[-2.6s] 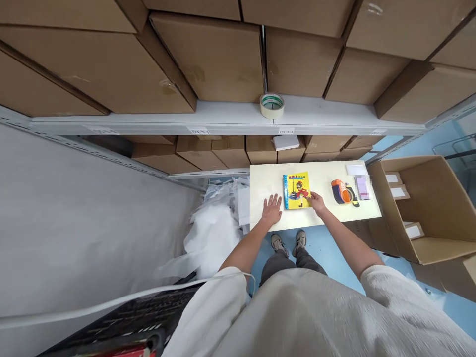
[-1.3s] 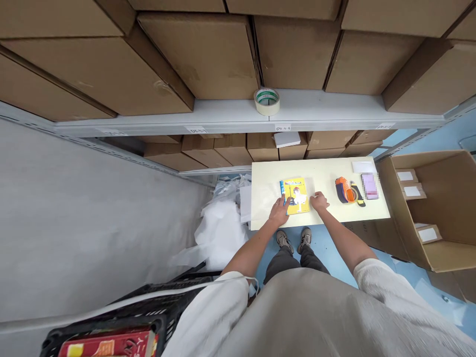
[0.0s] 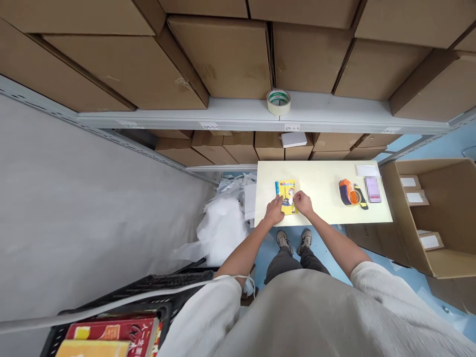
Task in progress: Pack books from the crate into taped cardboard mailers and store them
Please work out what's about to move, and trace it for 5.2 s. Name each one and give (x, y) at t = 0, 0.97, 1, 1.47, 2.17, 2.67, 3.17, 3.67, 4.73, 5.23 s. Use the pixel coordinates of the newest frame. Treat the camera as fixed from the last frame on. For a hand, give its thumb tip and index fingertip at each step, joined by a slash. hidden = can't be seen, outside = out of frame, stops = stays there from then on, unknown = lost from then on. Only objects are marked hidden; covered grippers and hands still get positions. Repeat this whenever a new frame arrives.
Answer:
yellow book with blue spine: (286, 196) (288, 196) (288, 196) (307, 189) (289, 192) (288, 192) (299, 189) stops
black and yellow utility knife: (361, 198) (361, 198) (361, 198) (361, 198) (361, 198) (361, 198) (361, 198) (362, 194) hidden (302, 193)
left hand: (280, 213)/(282, 196) (288, 207)/(290, 198) (288, 206)/(290, 198) (311, 197)/(309, 196) (283, 194)/(280, 194) (279, 199)/(276, 193) (293, 200)/(293, 192) (327, 201)/(330, 195) (318, 199)/(321, 194) (281, 204)/(284, 199)
right hand: (296, 198)/(294, 198) (297, 198)/(299, 198) (297, 198)/(300, 198) (312, 190)/(316, 193) (299, 198)/(300, 195) (299, 199)/(301, 194) (314, 196)/(314, 192) (360, 202)/(358, 197) unknown

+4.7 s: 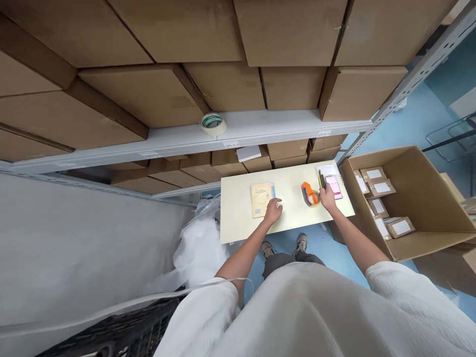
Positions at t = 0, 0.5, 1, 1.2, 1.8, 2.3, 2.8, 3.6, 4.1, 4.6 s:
black and yellow utility knife: hidden (260, 205) (250, 200) (248, 194) (251, 211) (253, 224) (250, 214) (287, 157) (292, 120) (290, 120)
left hand: (279, 207)/(283, 201) (244, 219)/(248, 213) (239, 223)/(241, 216) (239, 225)/(242, 217) (239, 227)/(242, 218) (239, 231)/(242, 221) (240, 230)/(243, 224) (262, 212)/(264, 205) (268, 204)/(270, 198) (268, 205)/(269, 200)

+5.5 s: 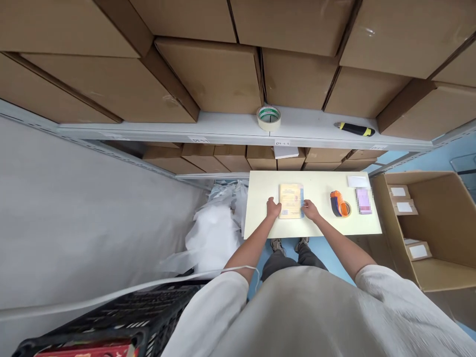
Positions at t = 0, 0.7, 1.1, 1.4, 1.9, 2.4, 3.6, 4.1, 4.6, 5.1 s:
yellow book with blue spine: (292, 200) (288, 200) (272, 194) (262, 191) (262, 191) (268, 194) stops
left hand: (280, 205)/(274, 198) (282, 204)/(278, 196) (267, 199)/(261, 190) (261, 198)/(256, 189) (268, 201)/(267, 191) (294, 216)/(296, 207) outside outside outside unknown
right hand: (303, 208)/(302, 202) (296, 206)/(298, 205) (279, 201)/(280, 200) (271, 199)/(271, 197) (280, 201)/(281, 195) (311, 212)/(308, 207) outside outside outside outside

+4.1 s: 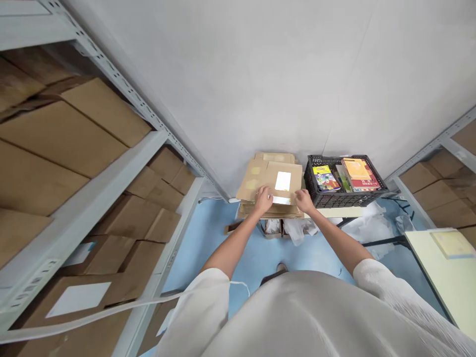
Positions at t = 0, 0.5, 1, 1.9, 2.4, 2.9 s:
cardboard mailer box with white labels: (272, 182) (270, 181) (268, 177) (431, 220) outside outside
left hand: (270, 196)/(272, 188) (259, 189)/(248, 182) (255, 185)/(241, 175) (386, 213)/(382, 199) (445, 257)/(443, 237) (446, 255)/(446, 241)
right hand: (296, 199)/(294, 194) (291, 195)/(292, 192) (294, 187)/(293, 184) (446, 248)/(446, 241) outside outside

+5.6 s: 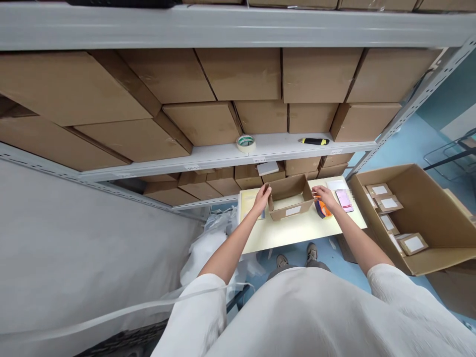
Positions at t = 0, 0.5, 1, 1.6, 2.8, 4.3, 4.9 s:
cardboard mailer box with white labels: (290, 197) (290, 199) (289, 199) (290, 199) (294, 209) stops
orange and blue tape dispenser: (322, 207) (322, 207) (322, 207) (322, 207) (322, 207) (300, 193) (303, 195)
left hand: (270, 187)/(269, 182) (270, 195)/(267, 182) (267, 207)/(271, 191) (274, 196)/(272, 188) (290, 210)/(291, 202) (287, 208)/(291, 200) (288, 187)/(286, 187)
right hand: (315, 188)/(313, 190) (309, 196)/(310, 179) (312, 189)/(305, 188) (306, 194)/(304, 188) (308, 203)/(306, 196) (308, 193)/(304, 192) (311, 195)/(309, 197)

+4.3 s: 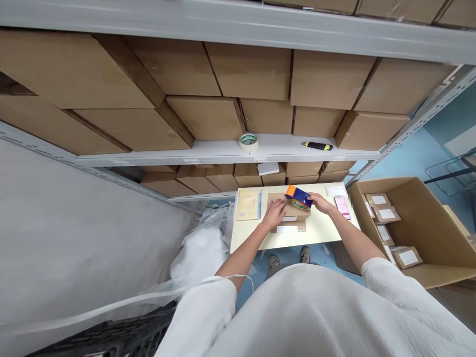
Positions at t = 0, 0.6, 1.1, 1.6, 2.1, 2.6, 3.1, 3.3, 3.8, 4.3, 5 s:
orange and blue tape dispenser: (299, 197) (301, 200) (301, 202) (300, 200) (297, 201) (295, 200) (290, 198) (290, 199) (290, 200) (305, 198) (338, 200)
left hand: (284, 212)/(288, 204) (287, 190)/(285, 190) (290, 193)/(287, 191) (288, 197)/(286, 196) (283, 198)/(281, 198) (261, 199)/(259, 200) (264, 203)/(263, 204) (269, 205)/(267, 205) (271, 206)/(273, 194) (277, 212)/(278, 193) (276, 211)/(276, 192)
right hand: (307, 199)/(302, 197) (310, 201)/(308, 203) (305, 213)/(305, 205) (306, 211)/(300, 195) (306, 211)/(299, 197) (305, 209)/(302, 199) (298, 206)/(300, 199) (298, 206)/(300, 199) (297, 207)/(297, 199) (318, 205)/(314, 199) (347, 208)/(343, 202)

